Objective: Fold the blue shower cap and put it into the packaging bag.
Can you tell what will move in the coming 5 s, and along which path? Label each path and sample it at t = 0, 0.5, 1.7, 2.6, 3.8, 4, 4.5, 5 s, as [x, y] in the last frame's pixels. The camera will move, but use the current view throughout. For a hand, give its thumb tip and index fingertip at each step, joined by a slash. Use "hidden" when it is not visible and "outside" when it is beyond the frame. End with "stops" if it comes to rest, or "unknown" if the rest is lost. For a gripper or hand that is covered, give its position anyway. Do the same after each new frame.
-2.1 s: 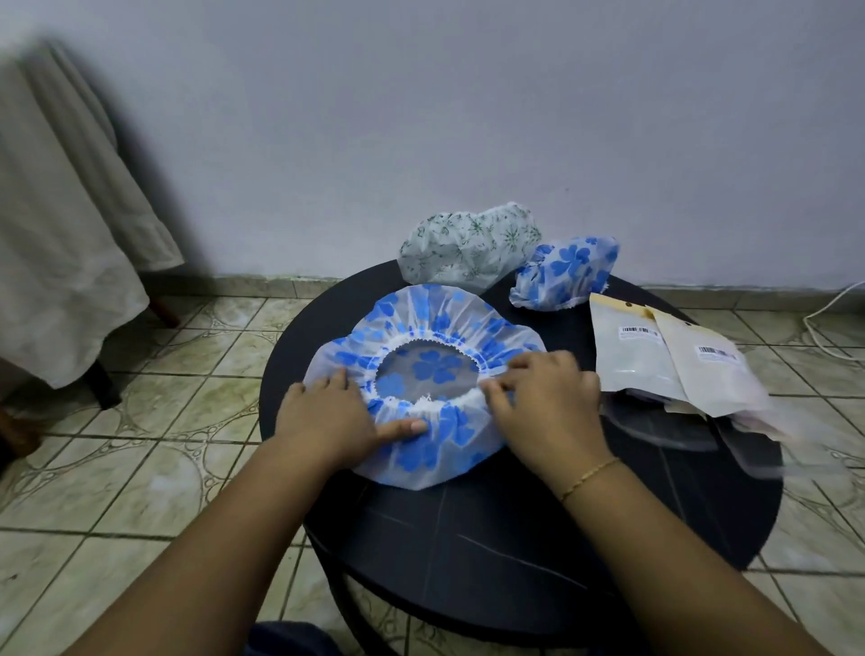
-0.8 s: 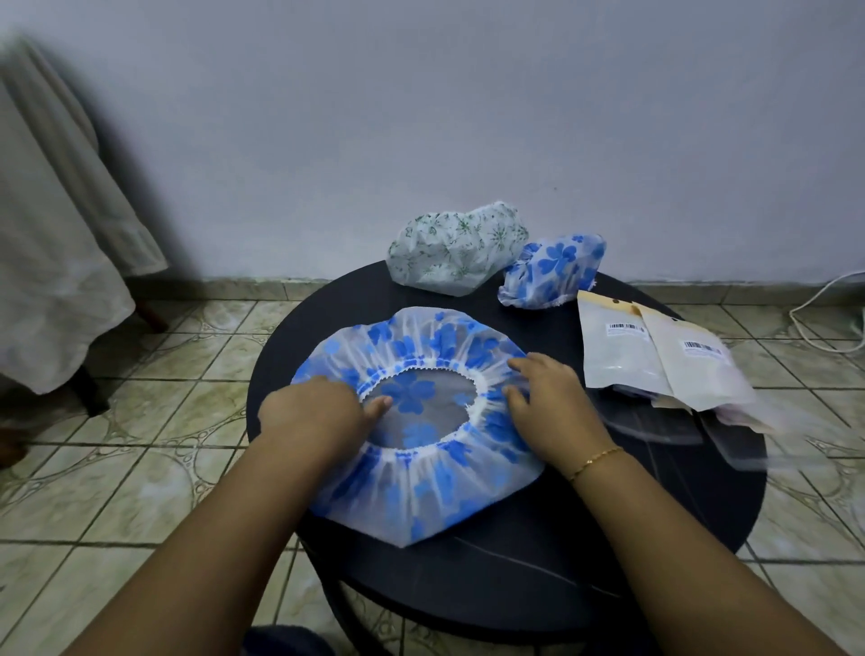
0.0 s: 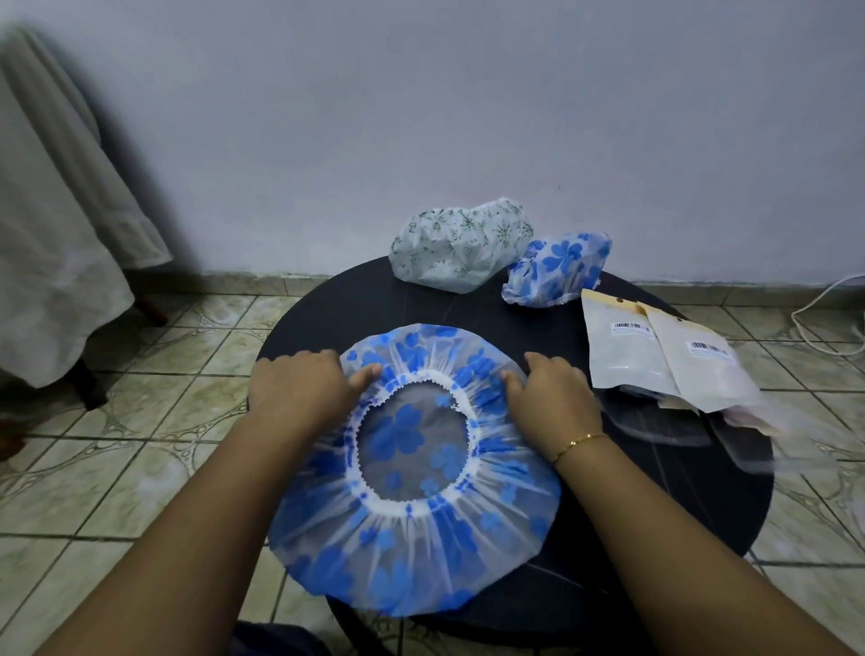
blue floral shower cap: [415, 463] [406, 488] [407, 426] [405, 429] [422, 393] [408, 394] [400, 383] [397, 377]
left hand: [378, 361]/[332, 370] [353, 336]/[337, 373] [370, 374]/[359, 346] [444, 500]/[381, 385] [363, 456]/[350, 478] [301, 435]/[300, 441] [300, 431]/[308, 418] [295, 373]/[290, 398]
right hand: [509, 367]/[527, 351] [506, 343]/[524, 377] [456, 396]/[496, 356] [467, 481]/[511, 391] [531, 434]/[507, 366] [521, 440]/[496, 394] [508, 411]/[522, 430] [510, 389]/[510, 396]

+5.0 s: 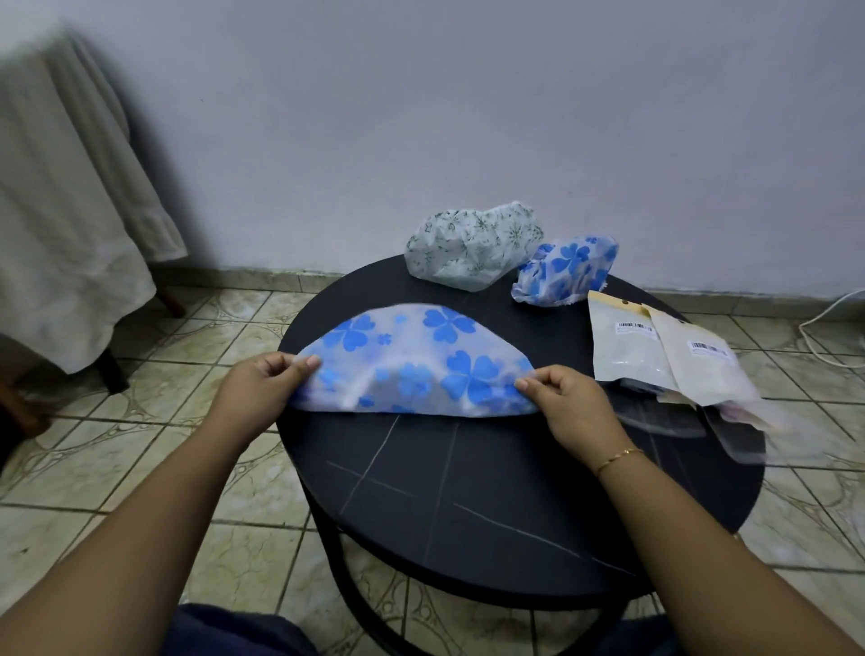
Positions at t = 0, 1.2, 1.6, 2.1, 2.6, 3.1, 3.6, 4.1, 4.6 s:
blue floral shower cap: [412, 364] [420, 378] [426, 377] [426, 379] [426, 382] [426, 379] [441, 404] stops
left hand: [318, 356]/[312, 380] [318, 365]/[310, 363] [404, 360]/[408, 338] [377, 359]/[372, 331] [417, 370]/[422, 341] [372, 372]/[364, 345] [422, 418]/[413, 393] [428, 436]/[440, 443] [455, 491]/[460, 466]
right hand: [517, 379]/[517, 385] [529, 371]/[538, 364] [463, 368]/[461, 335] [494, 373]/[492, 346] [450, 377]/[446, 344] [489, 379]/[487, 352] [461, 399]/[458, 382] [496, 483]/[464, 473] [492, 506]/[482, 506]

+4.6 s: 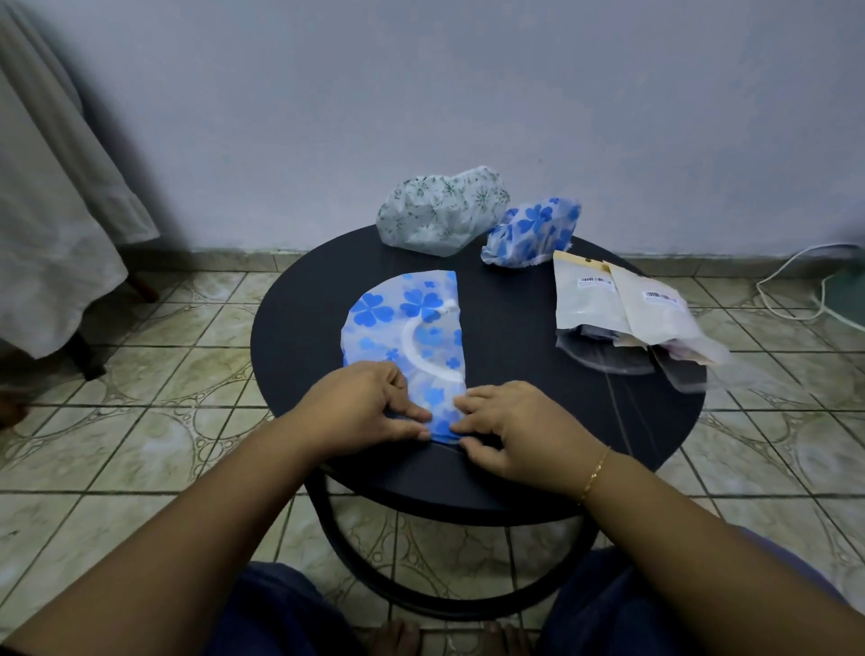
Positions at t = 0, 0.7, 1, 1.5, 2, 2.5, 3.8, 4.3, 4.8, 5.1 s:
blue floral shower cap: [408, 350] [422, 340] [421, 337] [421, 334] [418, 329] [424, 334] [426, 339] [422, 331] [422, 333] [428, 336]
left hand: [429, 431]/[434, 411] [431, 396]/[429, 407] [434, 384]/[428, 386] [437, 382]/[428, 375] [449, 386]/[440, 389] [438, 396]/[437, 380] [417, 355]/[410, 362] [413, 402]/[436, 349] [433, 382]/[443, 358] [428, 377]/[439, 367]
right hand: [462, 439]/[454, 443] [460, 390]/[454, 386] [459, 375]/[459, 365] [464, 409]/[462, 409] [459, 407]/[463, 400] [472, 377]/[473, 372] [477, 362]/[465, 350] [470, 402]/[443, 358] [461, 393]/[442, 364] [469, 385]/[449, 366]

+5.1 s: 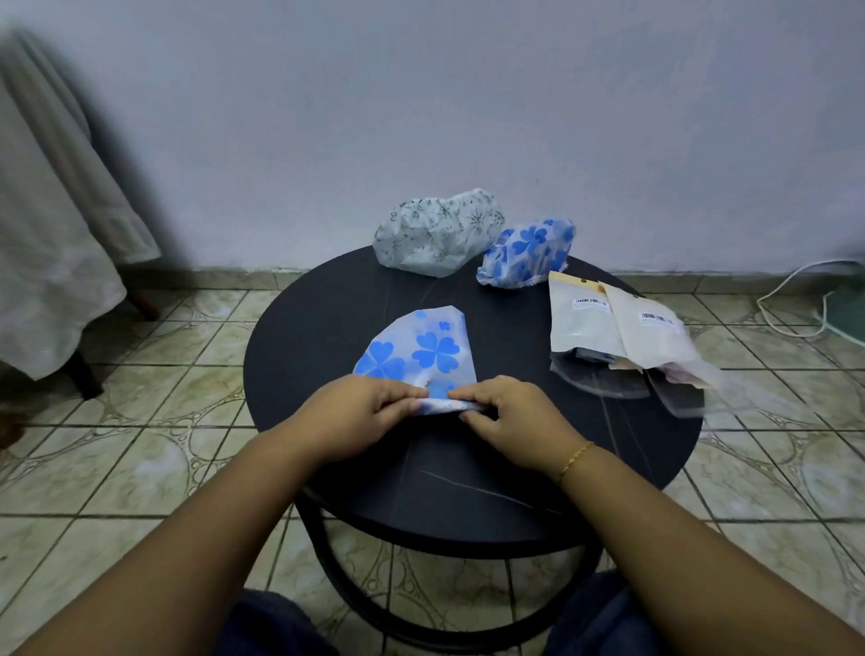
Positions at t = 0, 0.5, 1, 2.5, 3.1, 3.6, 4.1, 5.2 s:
left hand: [420, 402]/[432, 391] [401, 372]/[399, 369] [400, 362]/[398, 335] [388, 355]/[385, 348] [379, 362]/[414, 345] [416, 393]/[413, 358] [403, 335]/[398, 324] [391, 358]/[388, 320]
right hand: [461, 410]/[442, 391] [454, 378]/[464, 360] [461, 373]/[458, 360] [454, 355]/[450, 347] [462, 370]/[439, 360] [449, 384]/[430, 357] [446, 334]/[447, 337] [455, 356]/[445, 333]

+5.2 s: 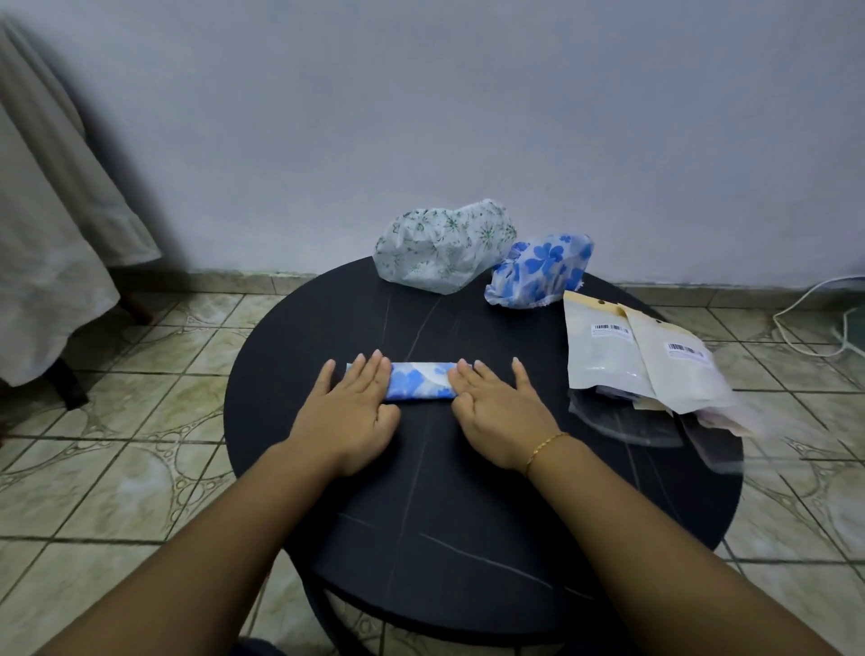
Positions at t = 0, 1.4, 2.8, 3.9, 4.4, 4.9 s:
blue floral shower cap: [419, 381] [412, 370] [414, 359] [402, 399] stops
left hand: [390, 393]/[387, 346] [382, 397]/[380, 339] [405, 403]/[398, 343] [719, 383]/[694, 303] outside [756, 525]/[698, 482]
right hand: [462, 391]/[451, 362] [435, 385]/[435, 349] [446, 397]/[444, 362] [757, 387]/[773, 327] outside [794, 511]/[799, 481]

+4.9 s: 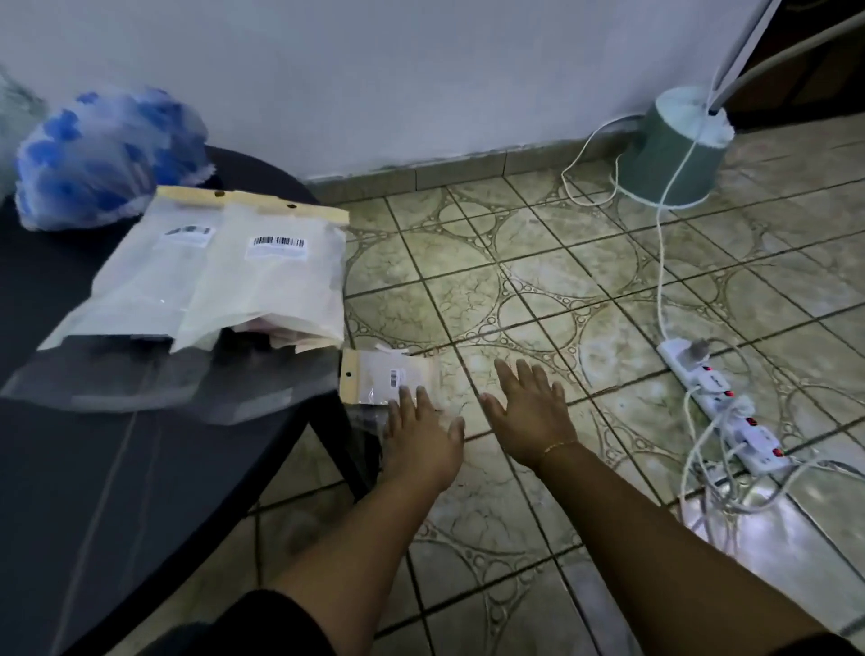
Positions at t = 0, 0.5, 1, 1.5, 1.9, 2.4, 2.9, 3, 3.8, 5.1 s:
white packaging bag with yellow header: [388, 377] [394, 378] [422, 376] [443, 381] [440, 389] [478, 393] [528, 397] [540, 386] hidden outside
clear plastic bag: hidden hidden hidden hidden hidden hidden [548, 342] [571, 319] hidden outside
left hand: [459, 412]/[416, 381] [389, 393]/[332, 399] [399, 387]/[379, 405] [424, 394]/[408, 407] [433, 401]/[419, 406] [465, 399]/[460, 405] [498, 366]/[499, 360] [506, 346]/[509, 330] unknown
right hand: [484, 389]/[499, 352] [438, 413]/[446, 374] [431, 414]/[433, 385] [440, 411]/[446, 404] [453, 402]/[455, 392] [477, 427]/[491, 388] [539, 388]/[543, 377] [553, 372]/[562, 367] unknown

